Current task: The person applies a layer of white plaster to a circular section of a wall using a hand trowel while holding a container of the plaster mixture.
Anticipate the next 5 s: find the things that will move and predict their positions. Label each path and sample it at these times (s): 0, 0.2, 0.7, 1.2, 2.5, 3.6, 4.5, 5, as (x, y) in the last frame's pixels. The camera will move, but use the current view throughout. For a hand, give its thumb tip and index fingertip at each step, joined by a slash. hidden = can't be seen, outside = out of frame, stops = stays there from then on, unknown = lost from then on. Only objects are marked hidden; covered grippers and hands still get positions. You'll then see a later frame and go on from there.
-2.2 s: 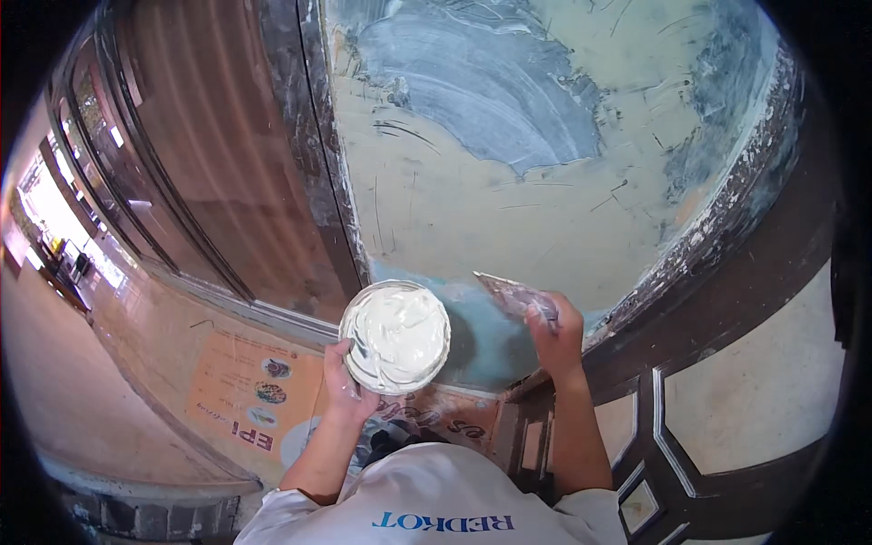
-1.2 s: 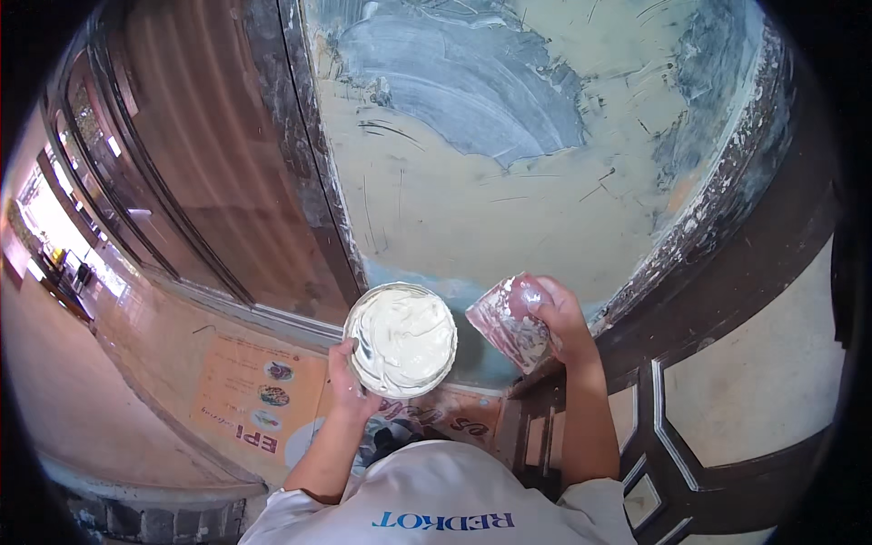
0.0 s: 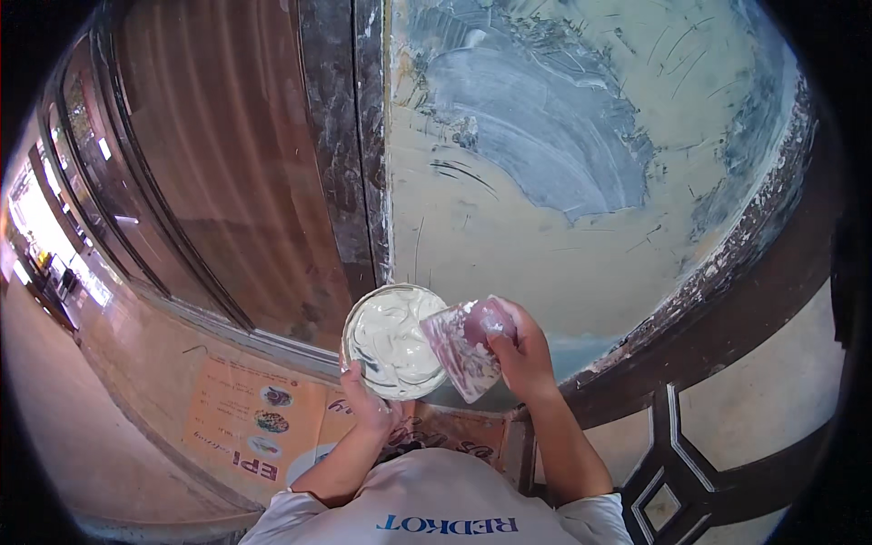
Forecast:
round container of white plaster: (396, 342) (391, 336) (385, 329) (392, 327) (421, 338) (431, 346) stops
flat reddish hand trowel: (467, 345) (460, 345) (476, 338) (497, 340) (642, 234) (672, 268) (578, 249) (619, 242)
left hand: (350, 361)/(367, 330) (345, 357)/(362, 326) (338, 348)/(358, 320) (343, 343)/(362, 319) (370, 344)/(393, 322) (384, 349)/(406, 328) (383, 359)/(404, 335) (381, 356)/(403, 335)
right hand: (495, 330)/(495, 298) (488, 328)/(487, 299) (494, 344)/(498, 322) (513, 347)/(518, 334) (660, 234)/(669, 235) (677, 274)/(678, 273) (607, 251)/(618, 237) (633, 247)/(644, 244)

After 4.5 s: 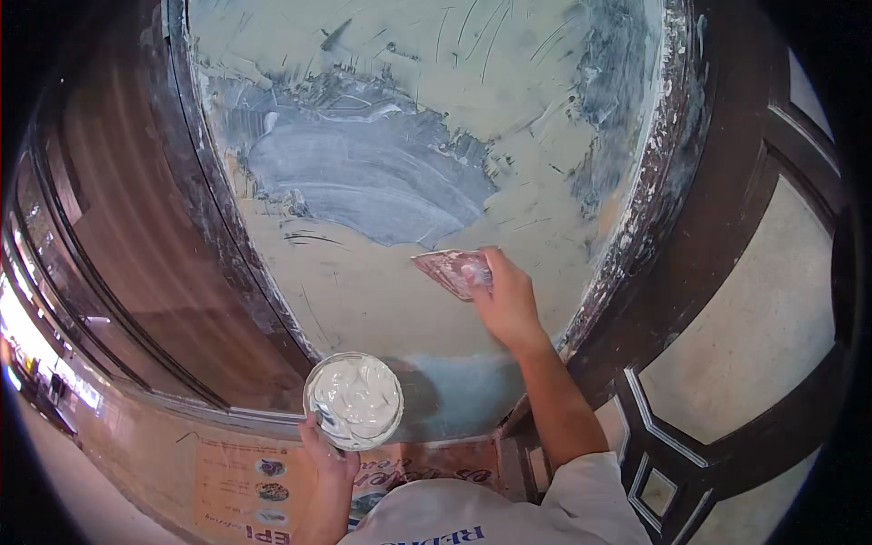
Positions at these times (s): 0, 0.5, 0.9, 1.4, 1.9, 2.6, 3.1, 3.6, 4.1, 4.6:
round container of white plaster: (353, 401) (354, 400) (363, 397) (386, 388) (408, 394) (337, 401) (294, 381) (282, 366) (277, 369) (284, 373)
flat reddish hand trowel: (456, 271) (506, 249) (482, 316) (455, 369) (478, 368) (426, 355) (344, 261) (354, 257) (426, 257) (476, 269)
left hand: (307, 414)/(327, 390) (306, 412)/(326, 390) (316, 406)/(339, 385) (339, 404)/(359, 378) (361, 410)/(379, 387) (297, 421)/(313, 396) (253, 390)/(275, 371) (243, 369)/(268, 352) stops
right hand: (488, 264)/(498, 245) (522, 249)/(536, 241) (508, 296)/(520, 280) (461, 360)/(462, 331) (491, 363)/(496, 337) (431, 359)/(444, 337) (352, 264)/(375, 243) (359, 259)/(385, 244) (429, 252)/(449, 250) (478, 266)/(496, 266)

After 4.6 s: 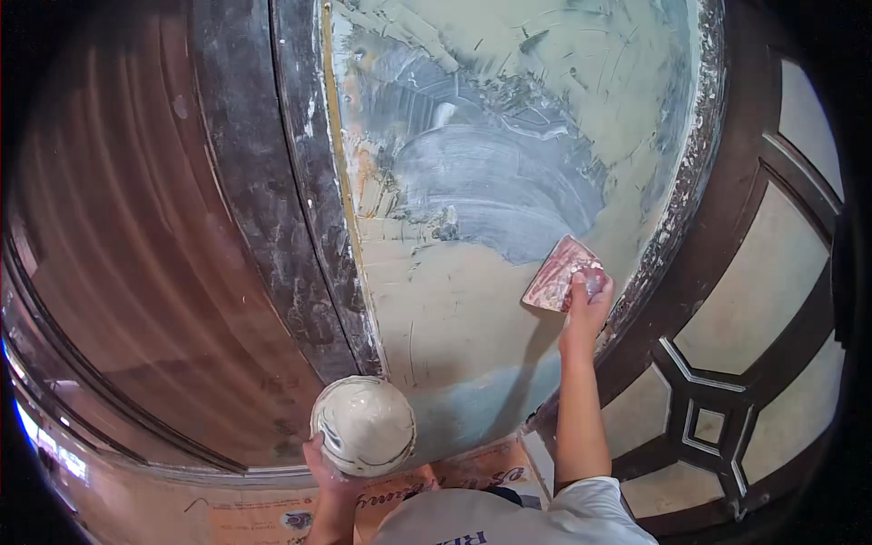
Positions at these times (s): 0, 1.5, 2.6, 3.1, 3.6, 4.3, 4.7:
round container of white plaster: (364, 426) (464, 408) (474, 401) (402, 403) (372, 412) (351, 415) (347, 417)
flat reddish hand trowel: (564, 277) (607, 273) (556, 352) (516, 331) (421, 209) (424, 148) (418, 202)
left hand: (316, 435)/(337, 408) (422, 421)/(435, 393) (438, 433)/(443, 399) (355, 437)/(366, 394) (322, 437)/(335, 401) (303, 432)/(324, 399) (297, 433)/(319, 400)
right hand: (570, 273)/(580, 271) (617, 268)/(627, 255) (562, 351)/(562, 331) (523, 331)/(526, 302) (434, 209)/(429, 153) (439, 144)/(440, 94) (444, 182)/(440, 135)

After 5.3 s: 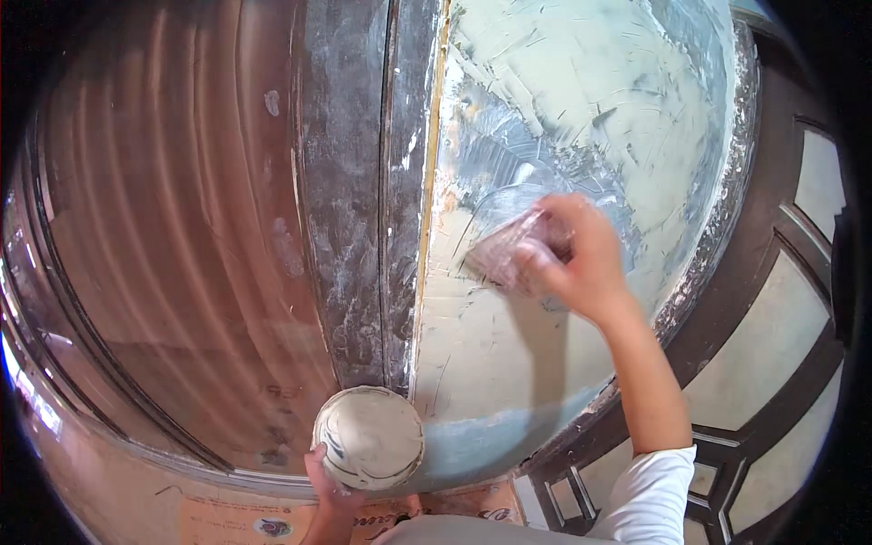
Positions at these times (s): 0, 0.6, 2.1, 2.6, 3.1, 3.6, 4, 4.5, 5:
flat reddish hand trowel: (515, 248) (569, 226) (442, 397) (513, 273) (517, 189) (527, 165) (527, 130) (534, 125) (469, 247)
left hand: (319, 446)/(342, 417) (322, 446)/(343, 420) (333, 446)/(360, 417) (323, 443)/(349, 413) (318, 448)/(341, 418) (322, 444)/(345, 416) stops
right hand: (532, 243)/(540, 202) (572, 222)/(591, 191) (451, 395)/(450, 362) (508, 283)/(539, 243) (514, 185)/(544, 147) (521, 158)/(554, 123) (520, 120)/(555, 88) (533, 108)/(564, 75) (482, 231)/(506, 193)

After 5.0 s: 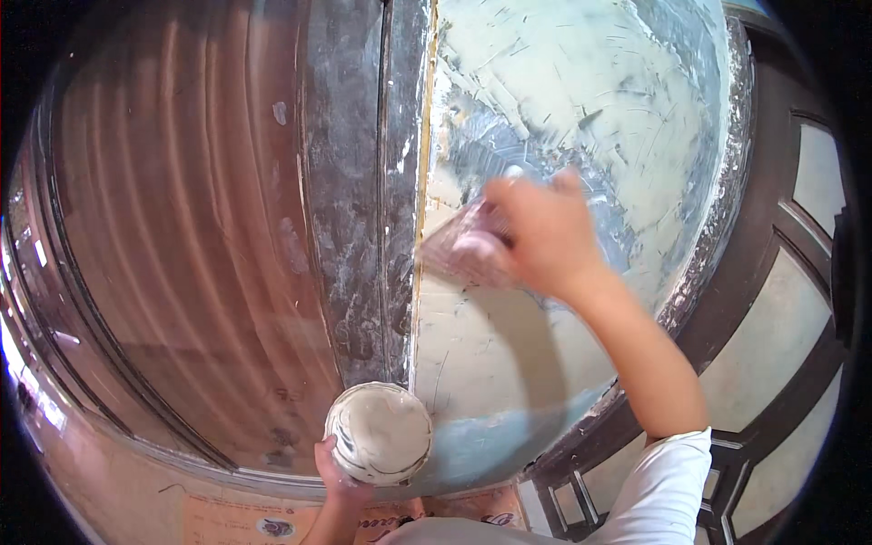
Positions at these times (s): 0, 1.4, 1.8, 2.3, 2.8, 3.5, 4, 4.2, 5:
round container of white plaster: (379, 433) (390, 443) (410, 443) (456, 432) (474, 434) (484, 442) (458, 446) (456, 439) (466, 416)
flat reddish hand trowel: (467, 245) (481, 320) (560, 350) (544, 418) (542, 421) (547, 431) (593, 353) (611, 322) (621, 306)
left hand: (330, 437)/(354, 412) (339, 449)/(360, 424) (361, 450)/(379, 423) (410, 448)/(420, 416) (441, 467)/(430, 434) (452, 474)/(450, 441) (418, 474)/(425, 440) (415, 462)/(425, 429) (419, 428)/(435, 403)
right hand: (479, 230)/(502, 194) (506, 304)/(531, 277) (567, 336)/(589, 318) (547, 394)/(551, 379) (552, 406)/(553, 383) (558, 424)/(557, 416) (602, 350)/(603, 343) (624, 316)/(631, 307) (636, 303)/(648, 295)

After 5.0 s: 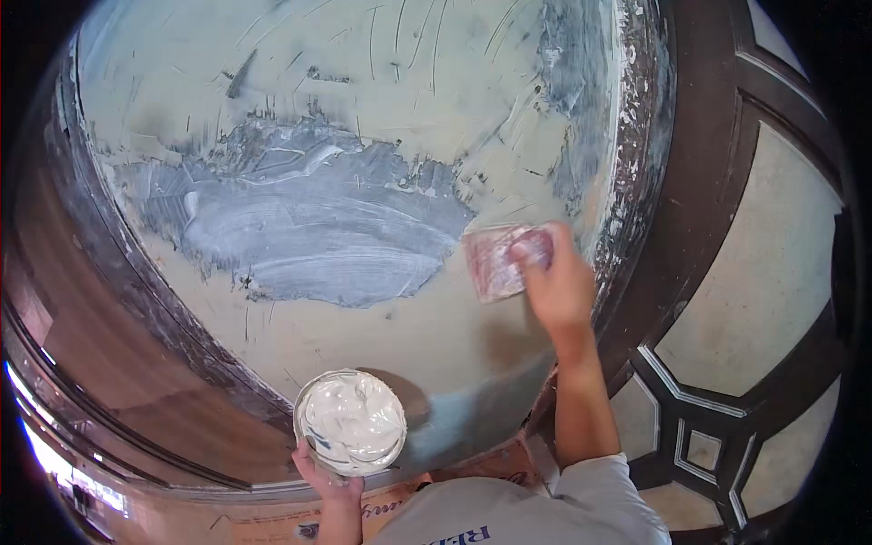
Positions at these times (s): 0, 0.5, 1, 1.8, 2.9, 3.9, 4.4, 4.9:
round container of white plaster: (350, 421) (370, 429) (428, 433) (371, 439) (358, 464) (331, 448) (340, 454) (345, 457)
flat reddish hand trowel: (505, 260) (557, 253) (555, 304) (482, 376) (436, 416) (350, 439) (337, 439) (322, 461)
left hand: (296, 442)/(316, 412) (318, 446)/(338, 415) (382, 448)/(396, 423) (333, 462)/(353, 437) (319, 486)/(344, 471) (331, 494)/(307, 459) (333, 496)/(315, 456) (334, 493)/(319, 455)
right hand: (526, 252)/(550, 234) (565, 248)/(588, 236) (567, 293)/(578, 280) (494, 360)/(495, 345) (452, 412)/(464, 401) (362, 438)/(362, 417) (351, 443)/(343, 428) (353, 473)/(328, 459)

